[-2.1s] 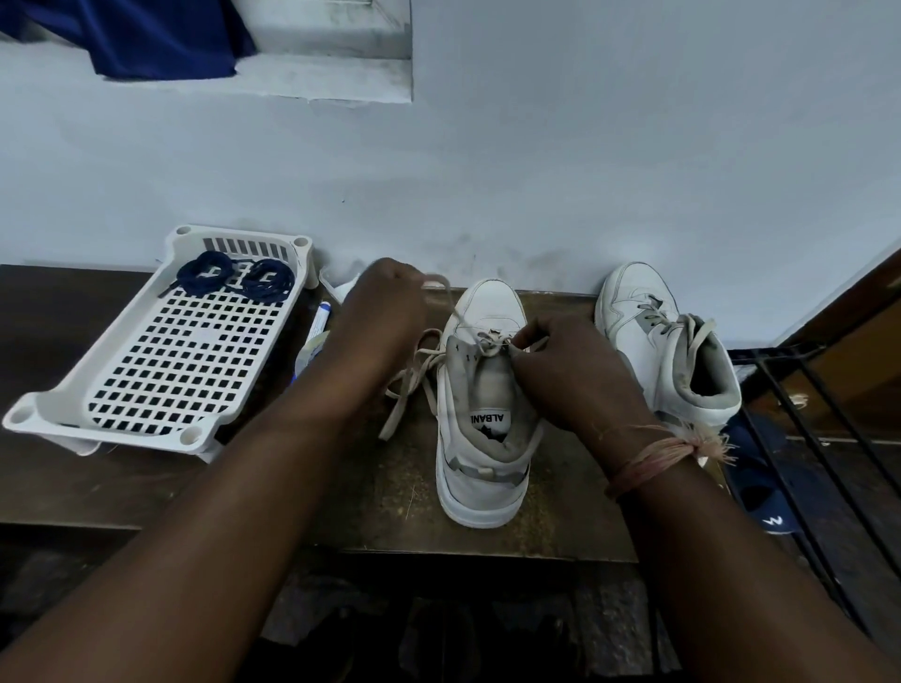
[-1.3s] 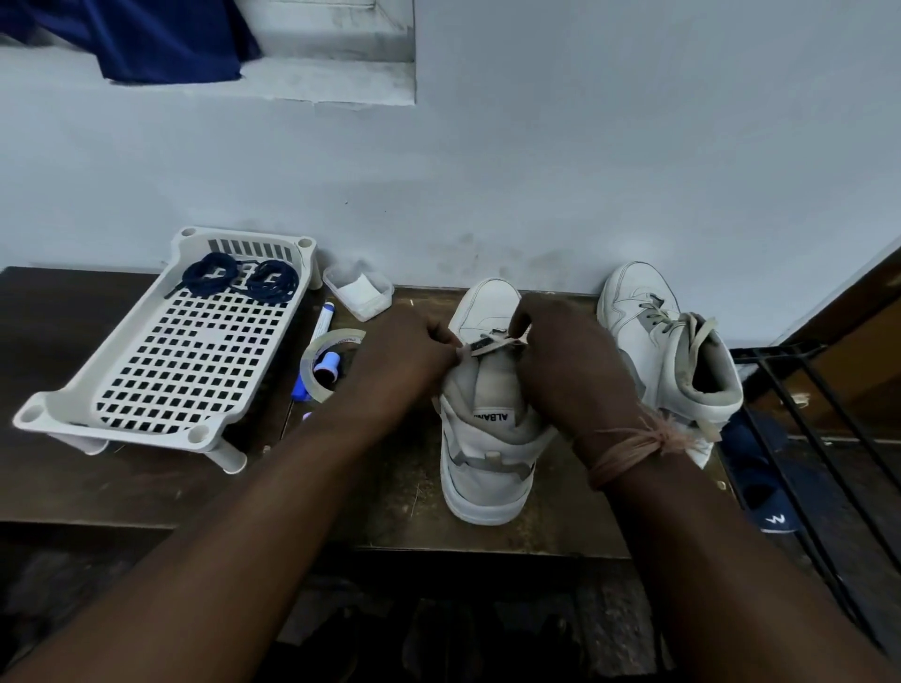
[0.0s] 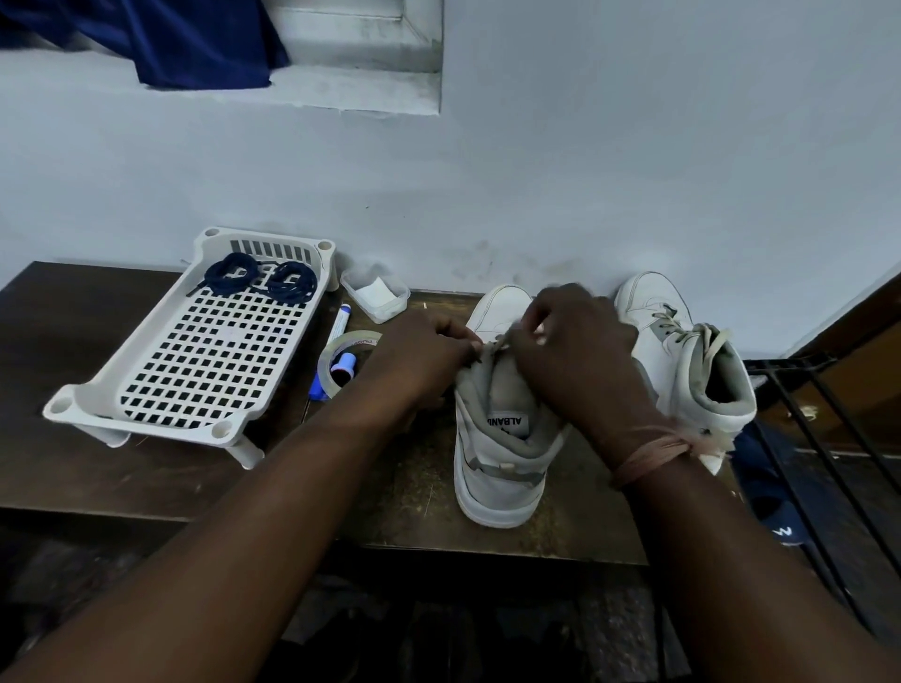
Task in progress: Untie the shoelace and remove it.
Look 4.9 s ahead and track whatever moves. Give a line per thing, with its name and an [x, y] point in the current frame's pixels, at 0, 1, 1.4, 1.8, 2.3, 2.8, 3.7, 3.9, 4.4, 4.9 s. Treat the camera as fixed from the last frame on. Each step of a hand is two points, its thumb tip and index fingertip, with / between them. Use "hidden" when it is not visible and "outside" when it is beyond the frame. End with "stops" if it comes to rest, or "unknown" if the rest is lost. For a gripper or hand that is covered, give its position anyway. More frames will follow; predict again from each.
beige shoelace: [496, 344] [511, 343] [557, 305] [516, 338] [512, 348] [529, 350] [520, 347] [521, 340] [523, 346] [455, 307]
left hand: [479, 346]/[483, 349] [476, 345]/[482, 351] [476, 344]/[482, 350] [507, 327]/[503, 329] [462, 364]/[472, 346] [523, 352]/[521, 348] [509, 351]/[506, 339] [512, 322]/[513, 329] [527, 342]/[518, 337] [452, 242]/[462, 242]
right hand: [523, 320]/[532, 330] [506, 328]/[512, 308] [598, 270]/[588, 294] [516, 334]/[542, 329] [556, 364]/[563, 368] [542, 354]/[550, 361] [545, 350]/[544, 354] stops

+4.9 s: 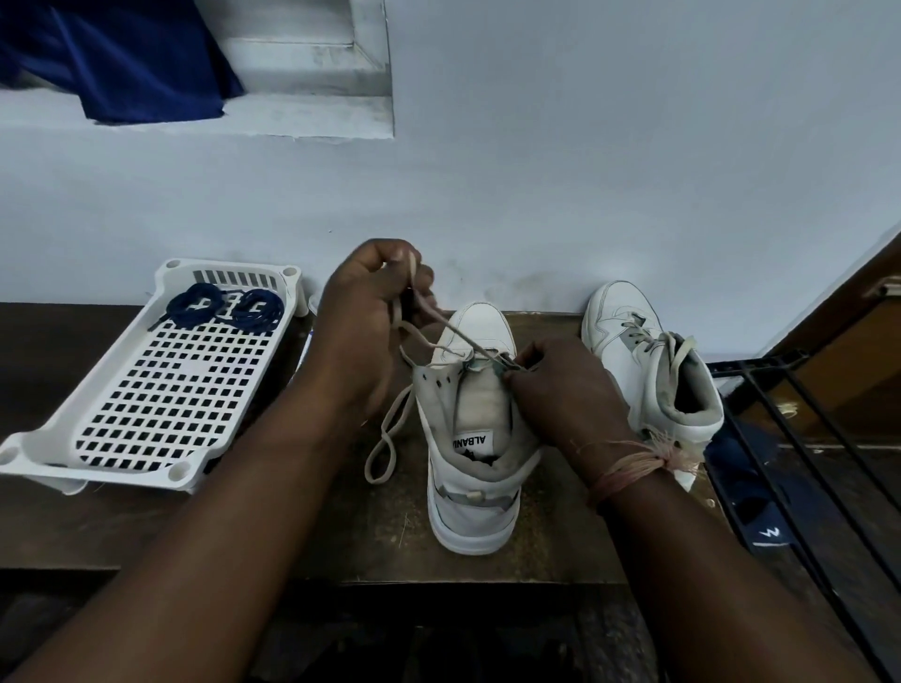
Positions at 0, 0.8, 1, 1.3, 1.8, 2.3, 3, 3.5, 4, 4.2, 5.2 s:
beige shoelace: [415, 331] [422, 341] [408, 360] [474, 358] [400, 375] [476, 358] [455, 369] [457, 366] [461, 358] [465, 364] [569, 307]
left hand: [409, 265]/[417, 265] [431, 286]/[438, 290] [391, 268]/[392, 267] [490, 358]/[474, 358] [395, 302]/[405, 298] [474, 368]/[463, 363] [443, 363]/[437, 373] stops
right hand: [516, 368]/[515, 369] [509, 363]/[512, 372] [508, 353]/[514, 373] [510, 353]/[518, 379] [512, 354]/[515, 375] [512, 363]/[493, 338] [450, 386]/[474, 383] [472, 373]/[480, 370] [479, 334]/[500, 297] [475, 365]/[489, 366] [579, 250]/[571, 271]

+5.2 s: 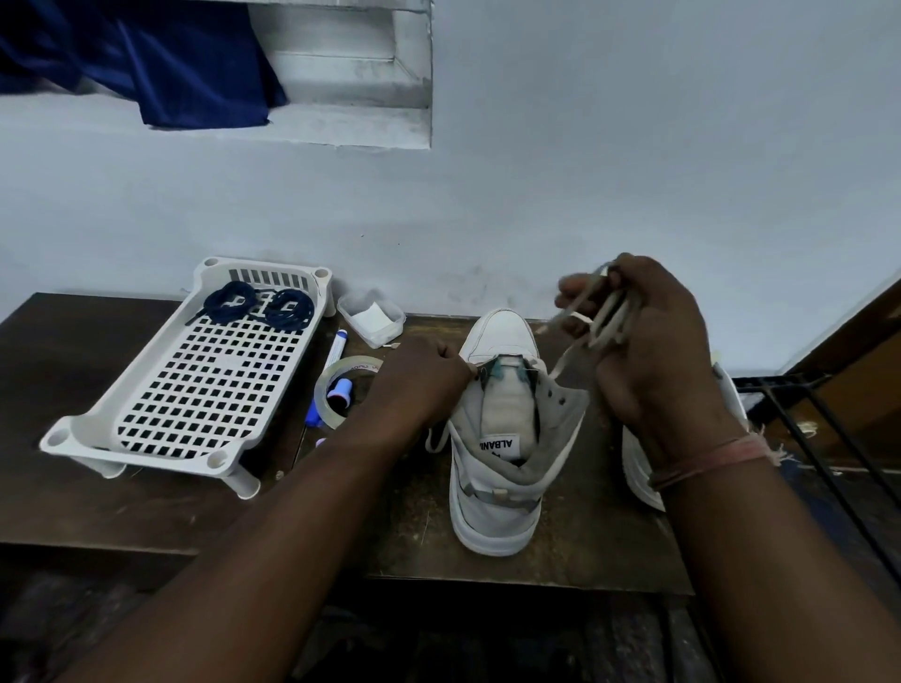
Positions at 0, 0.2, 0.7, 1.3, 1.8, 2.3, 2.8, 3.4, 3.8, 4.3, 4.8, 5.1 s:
beige shoelace: [598, 317] [582, 378] [526, 364] [599, 334] [570, 325] [577, 335] [588, 317] [567, 341] [623, 309] [567, 330] [597, 319] [581, 319]
white sneaker: [504, 439] [503, 440] [486, 438] stops
left hand: [474, 363]/[462, 378] [486, 360]/[472, 377] [474, 370]/[479, 371] [464, 375]/[471, 386] [462, 375]/[472, 381] [461, 375]/[474, 383] [461, 373]/[471, 386] [461, 374]/[470, 386] [460, 372]/[469, 383] [460, 376]/[467, 387] [483, 349]/[482, 326] [512, 308]/[518, 312]
right hand: [610, 262]/[602, 282] [575, 294]/[586, 319] [519, 368]/[536, 386] [628, 262]/[630, 283] [545, 332]/[543, 340] [535, 330]/[550, 360] [579, 302]/[576, 293] [531, 365]/[552, 380] [623, 266]/[625, 283] [533, 353]/[536, 368] [579, 274]/[592, 304] [549, 273]/[562, 310]

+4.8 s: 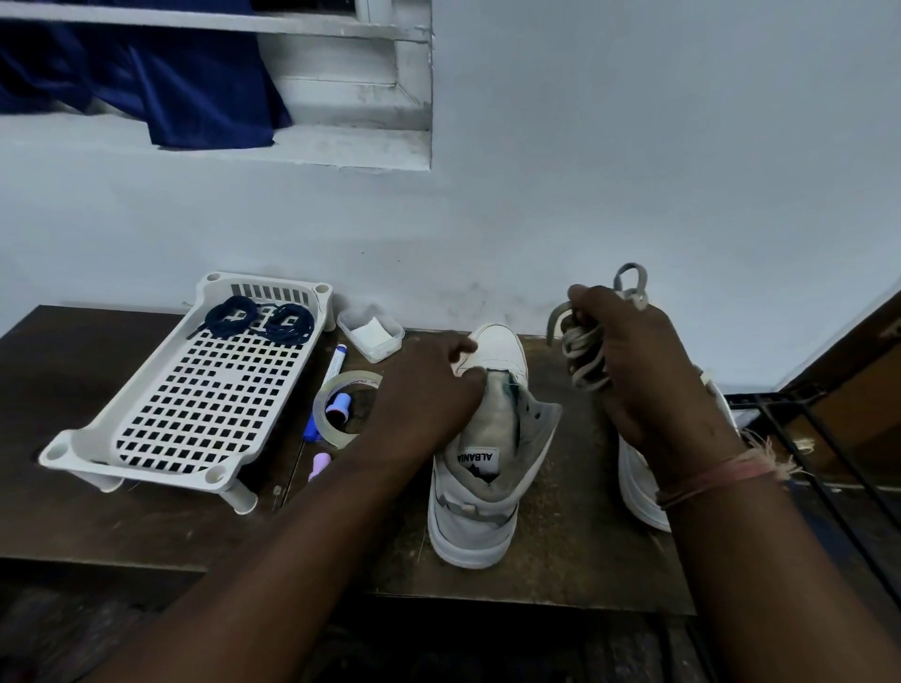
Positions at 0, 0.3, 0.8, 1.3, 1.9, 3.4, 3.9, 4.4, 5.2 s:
beige shoelace: [591, 338] [576, 338] [555, 437] [539, 389] [472, 303] [458, 316] [535, 331] [473, 295] [527, 335]
left hand: [480, 366]/[479, 343] [508, 327]/[515, 331] [476, 309]/[499, 324] [499, 329]/[528, 319] [469, 323]/[483, 283] [447, 307]/[454, 275] [517, 339]/[547, 349] [460, 292]/[492, 262] [508, 333]/[537, 356]
right hand: [574, 294]/[586, 324] [544, 294]/[557, 330] [508, 326]/[527, 277] [521, 308]/[508, 325] [499, 330]/[496, 345] [496, 380]/[483, 390] [563, 303]/[546, 317] [499, 342]/[495, 364] [562, 296]/[548, 312]

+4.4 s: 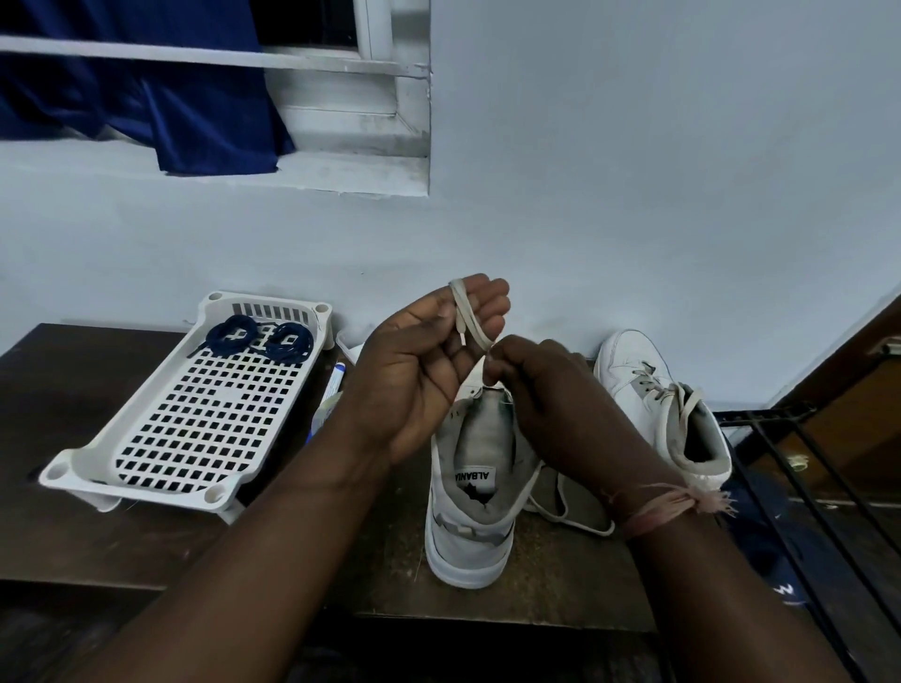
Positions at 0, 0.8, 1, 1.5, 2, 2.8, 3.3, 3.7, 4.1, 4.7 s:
beige shoelace: [469, 317] [522, 356] [506, 337] [495, 345] [479, 335] [508, 358] [460, 317] [511, 353] [497, 357] [478, 320]
left hand: [457, 314]/[488, 285] [503, 354]/[532, 376] [485, 327]/[515, 354] [483, 340]/[508, 358] [469, 317]/[526, 327] [494, 338]/[523, 376] [443, 302]/[475, 285] [499, 334]/[517, 375] [493, 329]/[529, 367] [477, 327]/[499, 311]
right hand: [494, 362]/[491, 384] [555, 319]/[541, 334] [523, 332]/[514, 355] [512, 345]/[509, 367] [523, 331]/[517, 357] [525, 321]/[519, 339] [480, 373]/[489, 396] [531, 329]/[521, 349] [538, 327]/[526, 349] [484, 383]/[479, 395]

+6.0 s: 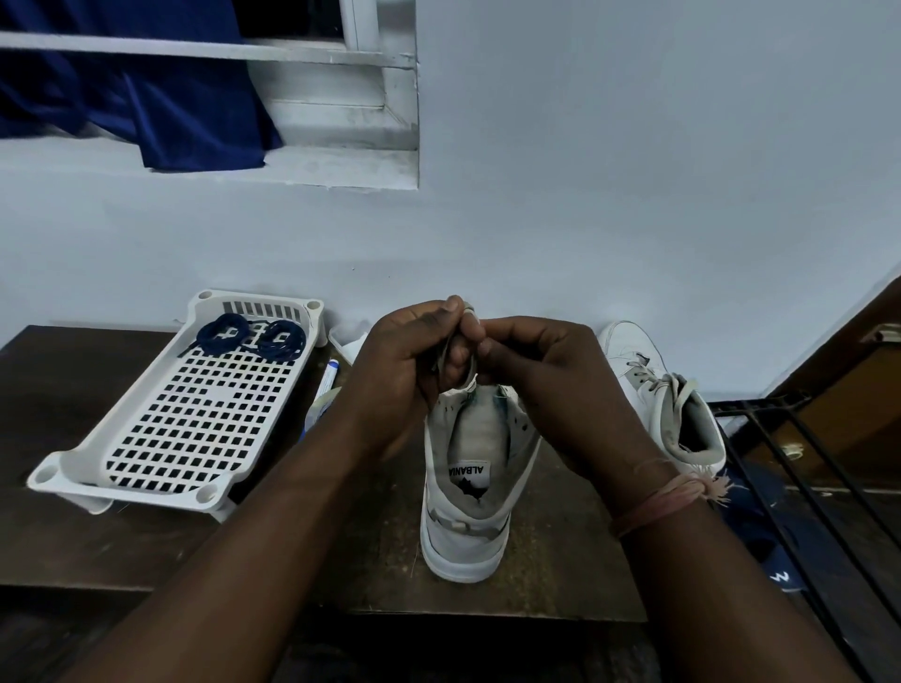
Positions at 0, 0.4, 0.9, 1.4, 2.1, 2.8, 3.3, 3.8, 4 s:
beige shoelace: [459, 345] [448, 356] [448, 356] [447, 355] [465, 360] [463, 363] [492, 358] [498, 329] [477, 320]
left hand: [454, 300]/[476, 336] [468, 302]/[480, 347] [474, 296]/[478, 352] [445, 344]/[486, 341] [467, 364]/[504, 346] [468, 369]/[499, 346] [507, 362]/[519, 352] [493, 348]/[514, 332] [468, 333]/[491, 326]
right hand: [483, 341]/[463, 334] [477, 335]/[467, 368] [474, 338]/[464, 373] [480, 347]/[463, 365] [489, 359]/[474, 368] [488, 361]/[473, 362] [505, 356]/[486, 356] [506, 330]/[491, 348] [495, 327]/[485, 342]

